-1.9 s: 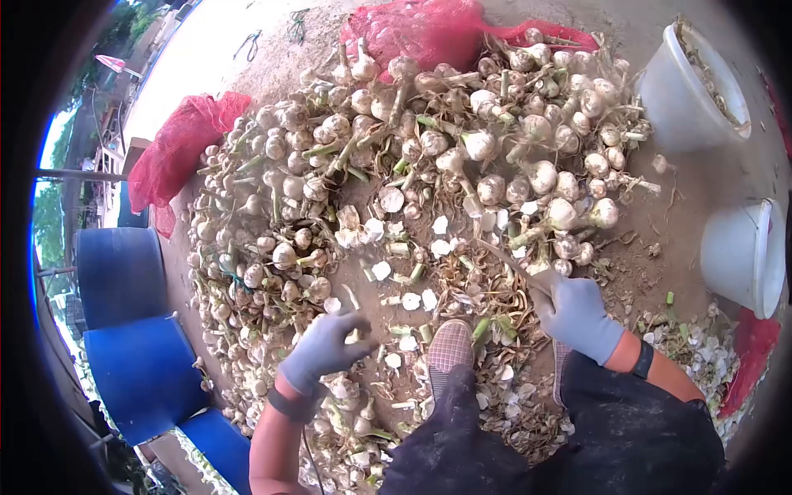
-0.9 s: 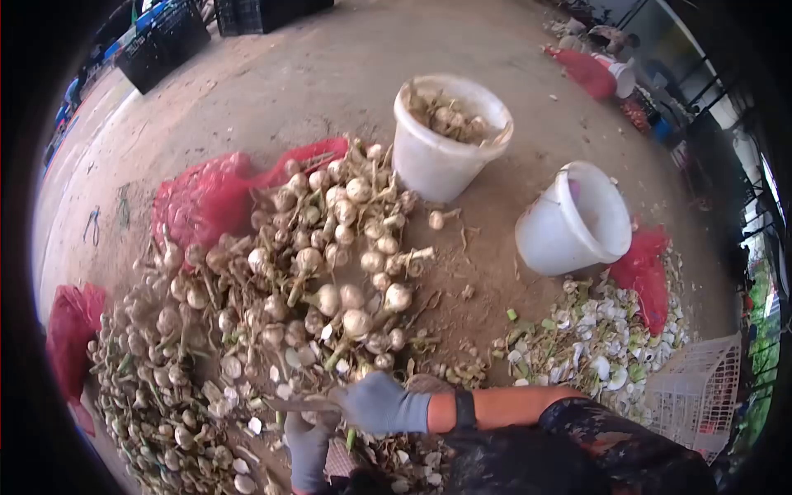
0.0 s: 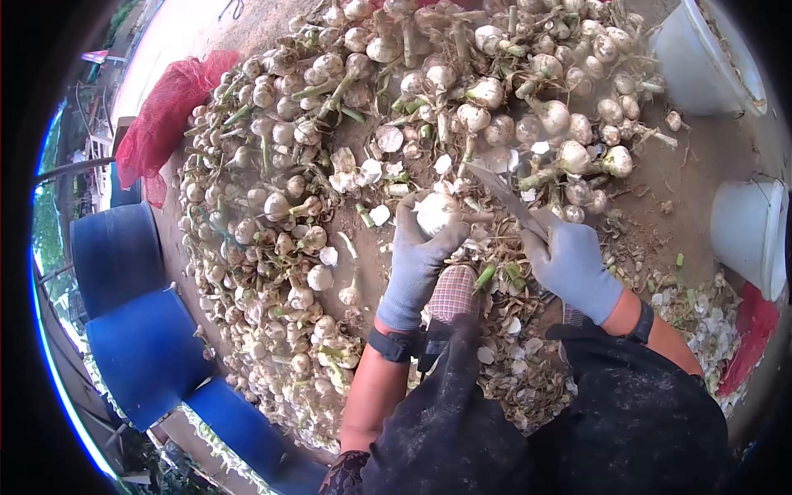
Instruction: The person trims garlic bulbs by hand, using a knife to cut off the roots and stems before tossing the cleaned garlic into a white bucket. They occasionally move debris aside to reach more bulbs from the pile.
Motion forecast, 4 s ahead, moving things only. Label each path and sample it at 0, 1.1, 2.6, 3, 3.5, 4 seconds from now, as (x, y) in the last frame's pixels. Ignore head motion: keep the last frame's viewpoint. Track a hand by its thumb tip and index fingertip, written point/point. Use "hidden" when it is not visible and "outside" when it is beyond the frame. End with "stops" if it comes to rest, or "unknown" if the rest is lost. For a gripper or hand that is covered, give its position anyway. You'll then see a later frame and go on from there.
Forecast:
knife: (505, 198) (457, 220) (519, 201) (530, 202) (491, 232) (520, 204)
garlic bulb: (437, 214) (447, 235) (371, 303) hidden hidden hidden
garlic bulb: (473, 118) (473, 118) (473, 118) (480, 119) (481, 233) (487, 226)
left hand: (463, 225)/(441, 197) (447, 234)/(440, 230) (387, 327)/(371, 303) (488, 136)/(471, 108) (494, 249)/(477, 219) (512, 263)/(487, 212)
right hand: (524, 233)/(524, 222) (496, 233)/(493, 224) (542, 227)/(543, 214) (561, 230)/(561, 222) (526, 251)/(529, 242) (537, 240)/(541, 234)

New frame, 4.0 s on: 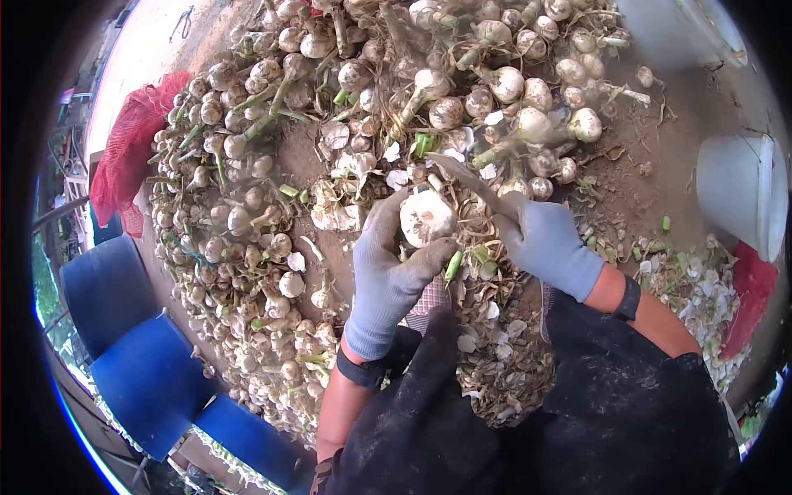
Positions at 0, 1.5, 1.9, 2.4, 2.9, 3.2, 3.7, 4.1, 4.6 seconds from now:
knife: (474, 184) (410, 248) (453, 209) (492, 207) (524, 160) (496, 154) (424, 242) (484, 192) (481, 200)
garlic bulb: (427, 218) (418, 227) (421, 216) (353, 322) hidden hidden hidden hidden hidden
garlic bulb with green stem: (431, 84) (431, 84) (431, 84) (431, 84) (408, 116) (435, 171) (428, 220) (411, 226) (355, 304)
dirt-streaked garlic bulb: (445, 113) (445, 113) (445, 113) (445, 113) (439, 128) (446, 132) (438, 138) stops
left hand: (461, 254)/(428, 201) (427, 261)/(414, 229) (435, 235)/(403, 192) (364, 325)/(362, 300) (400, 132)/(399, 100) (454, 182)/(425, 132) (437, 256)/(425, 210) (454, 262)/(417, 197) (366, 304)/(367, 285)
right hand: (497, 222)/(502, 214) (458, 240)/(462, 235) (481, 235)/(485, 227) (516, 235)/(517, 227) (537, 202)/(541, 196) (520, 194)/(523, 188) (481, 235)/(481, 229) (511, 221)/(508, 208) (510, 223)/(506, 215)

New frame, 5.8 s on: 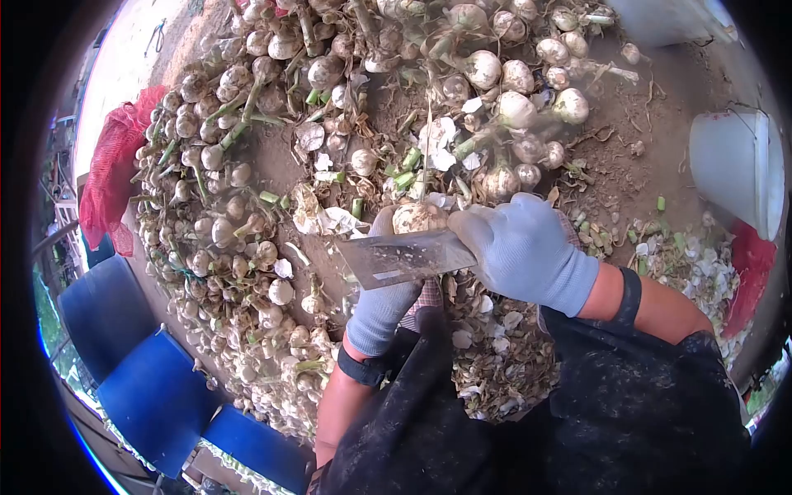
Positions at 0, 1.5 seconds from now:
knife: (411, 256) (491, 202)
left hand: (428, 257)/(409, 219) (413, 213)/(409, 209)
right hand: (467, 242)/(463, 225) (517, 226)/(517, 218)

